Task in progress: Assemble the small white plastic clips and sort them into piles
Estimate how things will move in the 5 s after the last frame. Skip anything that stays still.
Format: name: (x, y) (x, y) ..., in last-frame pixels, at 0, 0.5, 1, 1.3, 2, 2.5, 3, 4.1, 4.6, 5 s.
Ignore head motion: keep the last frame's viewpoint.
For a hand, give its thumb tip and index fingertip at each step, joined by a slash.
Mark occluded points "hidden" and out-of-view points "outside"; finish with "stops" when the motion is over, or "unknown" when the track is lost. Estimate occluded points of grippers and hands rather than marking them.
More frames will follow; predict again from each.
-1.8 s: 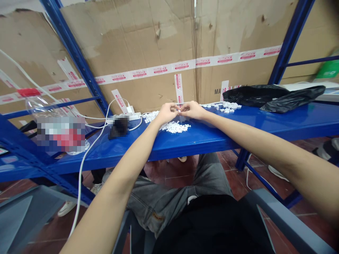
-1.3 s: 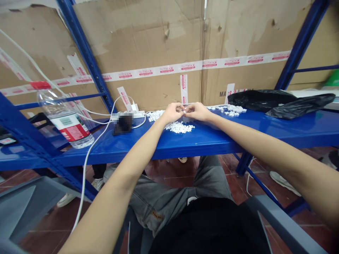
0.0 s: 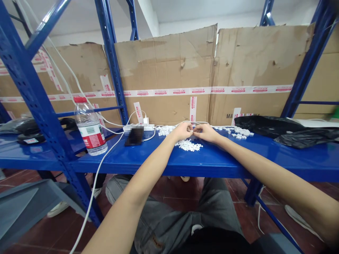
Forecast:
left hand: (190, 133)/(192, 131) (191, 134)/(193, 132) (172, 122)/(170, 120) (156, 127)/(147, 122) (173, 120)/(172, 117) (190, 134)/(191, 132) (190, 135)/(191, 133) (178, 120)/(175, 114) (189, 130)/(190, 126) (191, 131)/(194, 128)

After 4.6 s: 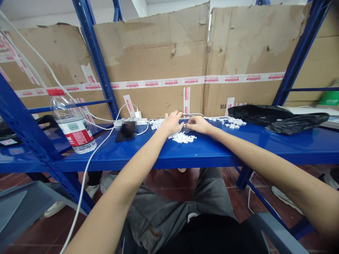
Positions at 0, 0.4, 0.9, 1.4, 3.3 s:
small white plastic clip: (185, 125) (187, 120) (187, 119) (187, 119) (177, 122)
left hand: (183, 122)/(184, 118) (185, 123)/(188, 120) (185, 122)/(187, 122) (187, 121)/(187, 120) (176, 122)/(176, 122)
right hand: (187, 126)/(189, 128) (188, 123)/(189, 125) (187, 121)/(189, 124) (187, 117)/(189, 122) (198, 114)/(196, 119)

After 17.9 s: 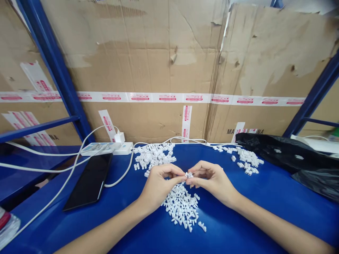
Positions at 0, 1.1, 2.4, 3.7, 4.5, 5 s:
small white plastic clip: (189, 175) (189, 181) (191, 177) (191, 184) (190, 186) (190, 187)
left hand: (187, 177)/(186, 178) (189, 184)/(185, 187) (188, 185)/(192, 186) (187, 185)/(191, 183) (186, 187)/(188, 190) (186, 188)/(187, 189)
right hand: (187, 184)/(189, 175) (187, 193)/(191, 185) (191, 185)/(194, 179) (194, 202)/(193, 197) (196, 183)/(199, 183) (193, 185)/(191, 180)

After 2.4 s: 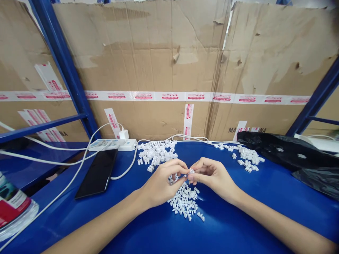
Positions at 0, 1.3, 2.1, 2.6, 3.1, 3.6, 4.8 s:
small white plastic clip: (191, 171) (191, 178) (190, 180) (190, 180) (190, 181) (189, 180) (188, 178)
right hand: (190, 178)/(194, 173) (194, 194)/(193, 191) (195, 177)/(199, 177) (193, 179)/(191, 174) (192, 184)/(195, 183) (192, 184)/(195, 182) (191, 182)/(192, 180)

